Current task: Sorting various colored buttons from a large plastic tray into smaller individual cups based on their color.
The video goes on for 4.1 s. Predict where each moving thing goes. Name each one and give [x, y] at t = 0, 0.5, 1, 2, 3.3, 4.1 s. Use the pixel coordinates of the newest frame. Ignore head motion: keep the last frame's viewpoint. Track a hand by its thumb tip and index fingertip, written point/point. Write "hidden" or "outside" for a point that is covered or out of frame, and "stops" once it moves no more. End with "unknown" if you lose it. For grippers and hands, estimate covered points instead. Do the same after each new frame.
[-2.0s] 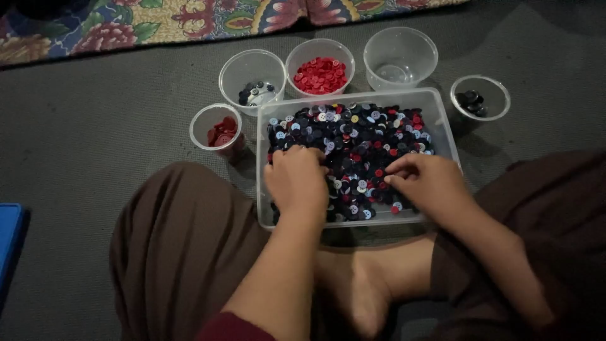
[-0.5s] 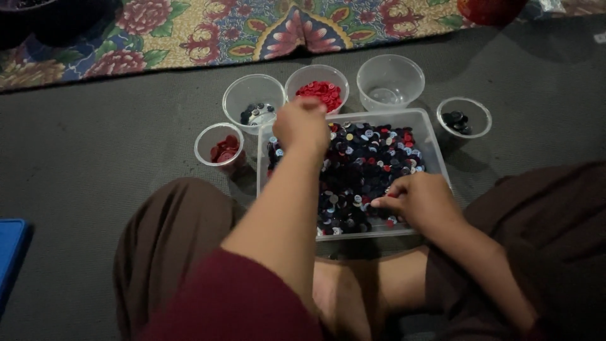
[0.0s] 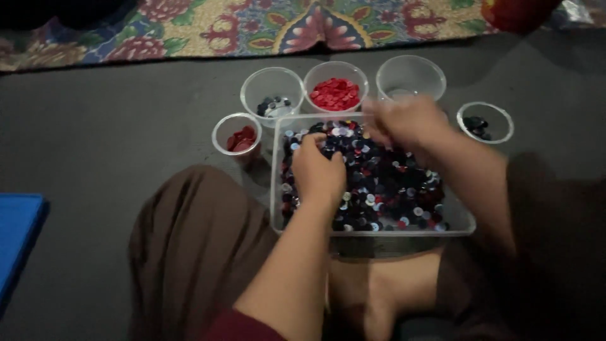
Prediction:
left hand: [338, 156]/[325, 142] [341, 193]/[349, 158] [334, 195]/[323, 202] [322, 142]/[322, 139] [333, 188]/[329, 179] [339, 148]/[327, 145]
right hand: [370, 108]/[374, 129] [367, 196]/[360, 179] [399, 205]/[393, 197] [402, 190]/[399, 184] [391, 192]/[387, 179] [364, 124]/[370, 126]

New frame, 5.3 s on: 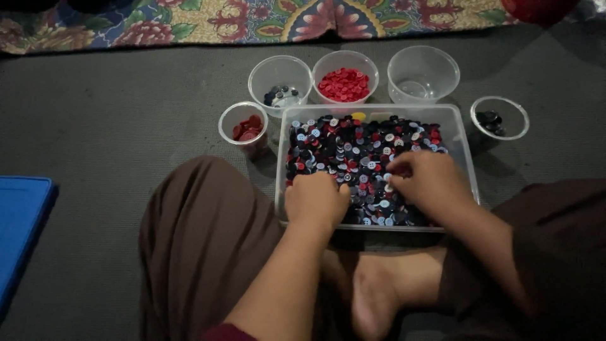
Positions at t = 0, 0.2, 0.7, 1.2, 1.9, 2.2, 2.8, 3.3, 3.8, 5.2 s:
left hand: [344, 189]/[329, 200] [348, 185]/[340, 189] [351, 171]/[346, 159] [346, 164]/[342, 160] [354, 123]/[348, 120] [368, 163]/[369, 157] [378, 153]/[370, 155] [364, 162]/[358, 168] [334, 94]/[331, 89] [343, 159]/[341, 161]
right hand: [395, 182]/[393, 175] [385, 176]/[381, 168] [398, 175]/[399, 172] [393, 135]/[394, 133] [405, 173]/[405, 162] [389, 169]/[390, 152] [390, 165]/[386, 157] [402, 123]/[399, 118] [392, 167]/[388, 154] [403, 145]/[406, 127]

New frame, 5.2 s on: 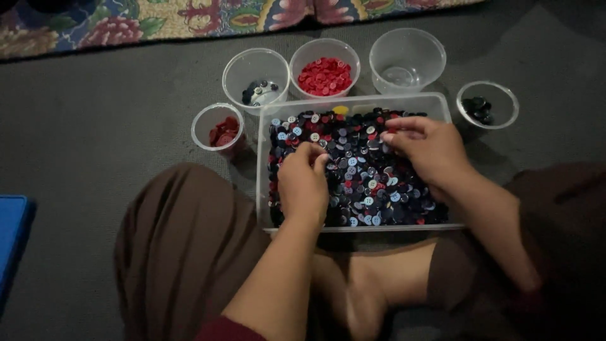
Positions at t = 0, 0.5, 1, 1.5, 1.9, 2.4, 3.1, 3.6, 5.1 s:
left hand: [325, 158]/[324, 160] [333, 175]/[333, 174] [317, 65]/[304, 67] [327, 198]/[302, 177] [355, 207]/[313, 182] [318, 143]/[305, 139] [336, 168]/[337, 160] [333, 158]/[332, 156] [337, 177]/[336, 172]
right hand: [387, 140]/[389, 121] [391, 167]/[388, 155] [365, 151]/[365, 150] [368, 191]/[384, 160] [371, 207]/[386, 172] [373, 161]/[377, 134] [390, 188]/[389, 171] [372, 164]/[366, 155] [362, 79]/[366, 58]

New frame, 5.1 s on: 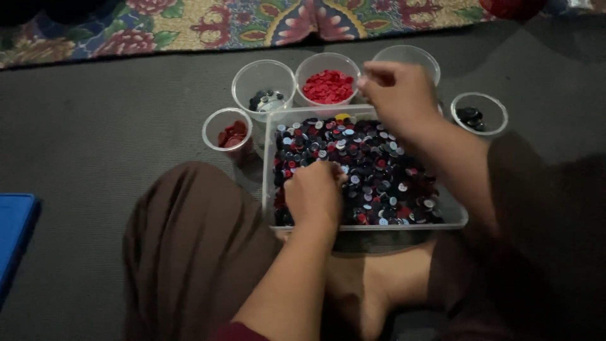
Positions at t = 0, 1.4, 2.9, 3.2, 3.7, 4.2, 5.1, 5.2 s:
left hand: [339, 181]/[337, 176] [369, 178]/[361, 166] [344, 192]/[342, 188] [325, 185]/[324, 189] [322, 120]/[300, 96] [365, 171]/[361, 159] [344, 179]/[343, 173] [344, 181]/[344, 176]
right hand: [363, 87]/[366, 68] [390, 177]/[394, 170] [358, 103]/[365, 132] [363, 110]/[376, 90] [399, 177]/[401, 159] [387, 185]/[386, 168] [382, 182]/[389, 179] [382, 184]/[389, 178]

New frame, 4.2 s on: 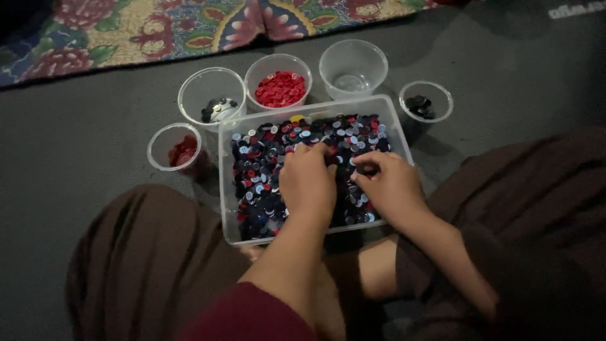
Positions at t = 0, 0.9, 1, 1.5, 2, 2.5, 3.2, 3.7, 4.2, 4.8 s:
small red button: hidden hidden hidden hidden hidden hidden hidden hidden [318, 189] [343, 185]
left hand: [334, 170]/[329, 158] [311, 181]/[310, 175] [312, 182]/[311, 177] [319, 193]/[317, 190] [282, 192]/[259, 183] [313, 203]/[291, 186] [276, 166]/[273, 162] [307, 190]/[305, 187] [319, 193]/[319, 191] [341, 190]/[343, 186]
right hand: [356, 181]/[353, 165] [351, 180]/[357, 175] [351, 181]/[357, 174] [336, 208]/[340, 172] [354, 205]/[351, 190] [338, 213]/[347, 196] [364, 157]/[358, 146] [358, 190]/[355, 181] [357, 180]/[355, 176] [363, 183]/[364, 174]

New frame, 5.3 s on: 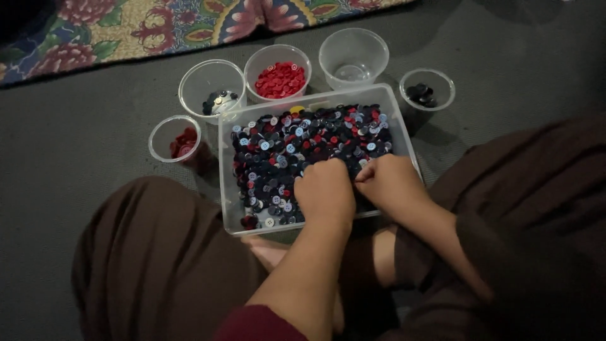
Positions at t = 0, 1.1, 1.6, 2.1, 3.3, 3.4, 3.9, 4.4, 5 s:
small red button: hidden hidden hidden hidden hidden hidden [334, 148] [353, 151] [354, 144]
left hand: [333, 183]/[338, 187] [345, 175]/[348, 181] [315, 179]/[311, 181] [287, 143]/[291, 151] [295, 148]/[274, 130] [285, 160]/[273, 138] [303, 175]/[300, 169] [320, 160]/[320, 147] [323, 156]/[321, 157]
right hand: [358, 187]/[359, 185] [363, 171]/[365, 169] [338, 146]/[344, 150] [350, 154]/[348, 142] [354, 156]/[352, 135] [366, 161]/[358, 142] [343, 162]/[339, 150] [358, 154]/[354, 148] [358, 152]/[357, 141]

